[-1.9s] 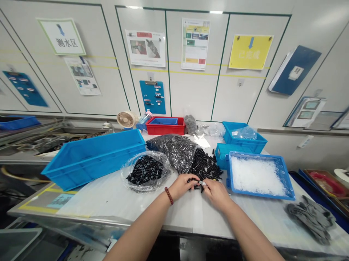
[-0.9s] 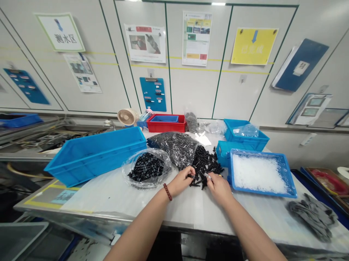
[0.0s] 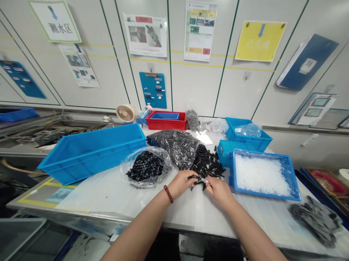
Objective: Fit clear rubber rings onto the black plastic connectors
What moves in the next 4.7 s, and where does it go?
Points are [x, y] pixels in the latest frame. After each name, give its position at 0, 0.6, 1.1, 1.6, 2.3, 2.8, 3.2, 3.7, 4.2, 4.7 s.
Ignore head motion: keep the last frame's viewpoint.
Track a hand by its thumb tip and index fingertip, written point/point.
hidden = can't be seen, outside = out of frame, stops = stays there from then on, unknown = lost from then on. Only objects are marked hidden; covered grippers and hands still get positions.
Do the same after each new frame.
handful of black plastic connectors: [194, 178] [195, 181] [194, 178] [195, 181] [194, 181] [191, 179] [190, 177] [190, 176] [187, 173] [192, 179]
left hand: [195, 178]/[198, 179] [199, 184]/[202, 183] [197, 181]/[200, 182] [198, 182]/[201, 184] [196, 182]/[193, 184] unknown

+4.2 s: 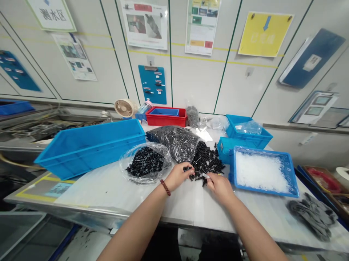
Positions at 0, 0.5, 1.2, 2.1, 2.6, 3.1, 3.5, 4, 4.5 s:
slim silver metal ring-fitting tool: [207, 177] [203, 182] [204, 180] [205, 180] [207, 180] [210, 176] [207, 176] [243, 178] [299, 181]
handful of black plastic connectors: [188, 169] [192, 175] [193, 176] [193, 176] [193, 176] [184, 166] [144, 151] hidden hidden
left hand: [194, 172]/[194, 173] [197, 179]/[197, 179] [197, 179]/[201, 177] [197, 178]/[200, 178] [198, 178]/[200, 178] [188, 165]/[189, 166] [152, 150]/[150, 151] [208, 165]/[210, 163] [216, 173]/[220, 172]
right hand: [208, 179]/[206, 181] [206, 183]/[204, 184] [206, 182]/[205, 184] [204, 181]/[208, 185] [203, 180]/[209, 185] [206, 176]/[210, 181] [205, 176]/[209, 180] [237, 174]/[232, 174] [325, 189]/[319, 190]

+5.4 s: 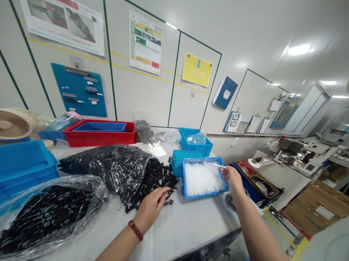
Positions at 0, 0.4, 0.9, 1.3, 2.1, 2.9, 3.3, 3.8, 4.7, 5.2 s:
slim silver metal ring-fitting tool: [218, 165] [229, 172] [221, 171] [226, 172] [225, 168] [226, 172] [225, 174] [204, 185] [185, 210] [177, 211]
left hand: [166, 194]/[171, 190] [165, 194]/[170, 191] [165, 194]/[170, 191] [166, 194]/[170, 191] [165, 195]/[171, 192] [166, 195]/[171, 192] [166, 195]/[171, 192] [169, 194]/[172, 188] [181, 212]/[177, 213] [179, 212]/[175, 216]
right hand: [226, 165]/[224, 168] [237, 170]/[236, 173] [227, 169]/[226, 171] [235, 171]/[234, 172] [231, 168]/[230, 169] [230, 175]/[228, 173] [227, 181]/[226, 178] [213, 189]/[211, 186] [182, 212]/[183, 197] [171, 216]/[175, 193]

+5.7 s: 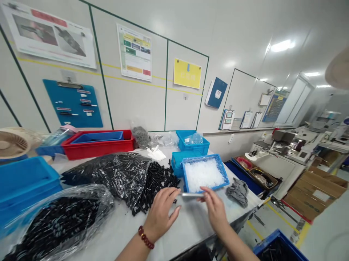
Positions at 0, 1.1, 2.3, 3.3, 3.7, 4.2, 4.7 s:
slim silver metal ring-fitting tool: [193, 194] [215, 166] [223, 172] [225, 169] [223, 171] [223, 170] [217, 169]
left hand: [177, 205]/[181, 191] [173, 199]/[179, 192] stops
right hand: [206, 192]/[200, 187] [225, 165]/[220, 167] [234, 170]/[229, 173] [235, 163]/[231, 171] [234, 168]/[229, 173] [233, 170]/[228, 171] [223, 170]/[221, 170]

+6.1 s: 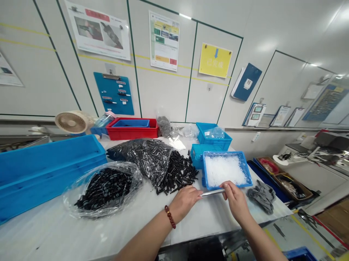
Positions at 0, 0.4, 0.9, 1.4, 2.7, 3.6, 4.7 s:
slim silver metal ring-fitting tool: [213, 192] [207, 198] [204, 194] [205, 197] [238, 165] [241, 163] [236, 161]
left hand: [203, 196]/[203, 196] [206, 201]/[204, 201] [203, 198]/[199, 201] [202, 200]/[202, 200] [194, 191]/[200, 185] stops
right hand: [224, 182]/[220, 190] [210, 191]/[206, 197] [211, 190]/[201, 189] [202, 196]/[199, 193] [248, 163]/[244, 167] [252, 162]/[248, 165] [247, 161]/[245, 165]

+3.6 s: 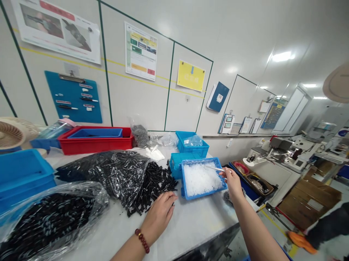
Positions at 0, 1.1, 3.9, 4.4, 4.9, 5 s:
slim silver metal ring-fitting tool: [216, 168] [212, 167] hidden hidden outside [199, 256]

